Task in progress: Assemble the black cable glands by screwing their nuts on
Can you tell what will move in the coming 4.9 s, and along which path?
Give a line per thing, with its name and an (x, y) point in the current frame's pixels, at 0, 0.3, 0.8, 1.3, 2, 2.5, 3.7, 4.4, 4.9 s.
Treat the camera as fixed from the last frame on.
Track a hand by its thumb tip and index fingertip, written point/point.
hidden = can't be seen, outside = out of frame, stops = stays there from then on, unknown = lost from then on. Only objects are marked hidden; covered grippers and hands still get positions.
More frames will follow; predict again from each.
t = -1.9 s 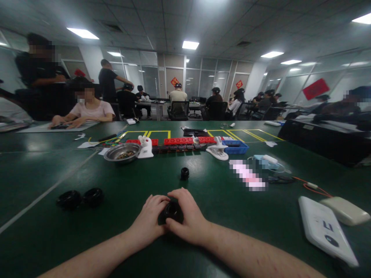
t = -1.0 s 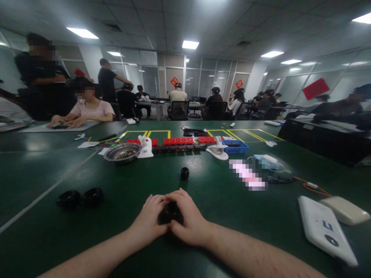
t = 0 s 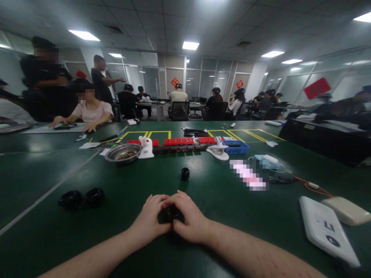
right hand: (177, 224)/(165, 207) (167, 223)/(169, 198) (172, 223)/(167, 200) (174, 222)/(168, 200) (171, 219)/(170, 194) (173, 220)/(170, 193) (174, 214)/(172, 194) stops

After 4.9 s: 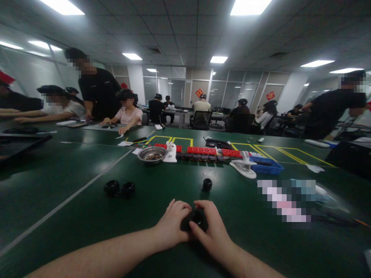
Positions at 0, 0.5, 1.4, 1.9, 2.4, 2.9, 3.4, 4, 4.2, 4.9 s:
right hand: (196, 223)/(195, 205) (194, 225)/(194, 206) (197, 228)/(193, 204) (198, 224)/(194, 207) (195, 224)/(196, 205) (197, 223)/(196, 204) (196, 224)/(196, 205) (196, 224)/(195, 206) (198, 225)/(193, 209) (199, 231)/(194, 205)

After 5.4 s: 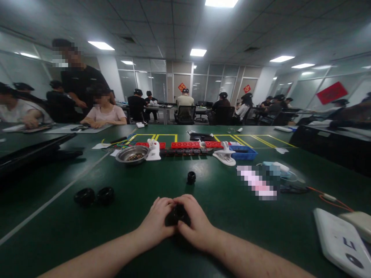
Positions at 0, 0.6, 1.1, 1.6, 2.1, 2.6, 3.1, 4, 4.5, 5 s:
right hand: (184, 223)/(174, 203) (181, 224)/(176, 200) (185, 221)/(175, 206) (183, 222)/(176, 202) (184, 224)/(176, 201) (182, 221)/(176, 202) (179, 216)/(178, 199) stops

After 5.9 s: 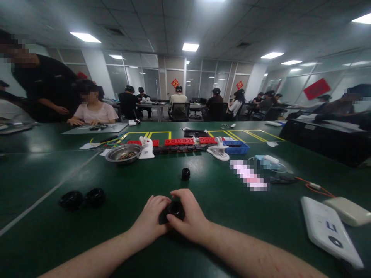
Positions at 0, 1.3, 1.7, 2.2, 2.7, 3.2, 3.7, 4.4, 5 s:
large black cable gland: (173, 212) (173, 211) (173, 210) (173, 211) (173, 211) (173, 210) (174, 211) (173, 210) (130, 219)
left hand: (172, 224)/(174, 207) (171, 222)/(175, 205) (171, 221)/(174, 205) (171, 221)/(174, 207) (172, 221)/(175, 208) (172, 222)/(174, 205) (173, 221)/(175, 205) (173, 220)/(175, 204) (138, 226)/(133, 214)

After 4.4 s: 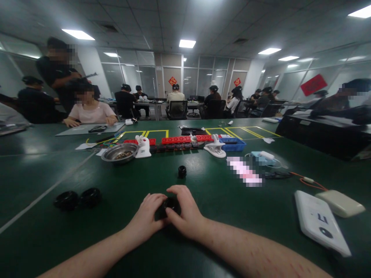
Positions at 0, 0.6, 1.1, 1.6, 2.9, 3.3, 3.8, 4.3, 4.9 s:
large black cable gland: (169, 208) (126, 217) (36, 244) (33, 231) (37, 228) stops
small black cable gland: (182, 171) (182, 171) (182, 171) (182, 171) (181, 187) (179, 188) stops
left hand: (169, 217)/(171, 202) (134, 224)/(129, 213) (47, 245)/(31, 241) (44, 230)/(25, 232) (177, 195)/(178, 185) (177, 197)/(179, 189) stops
right hand: (171, 210)/(167, 192) (171, 210)/(167, 194) (172, 207)/(167, 192) (172, 205)/(169, 191) (178, 197)/(179, 175) (178, 192)/(177, 177) (182, 192)/(177, 178) (178, 192)/(178, 179) (182, 192)/(176, 178)

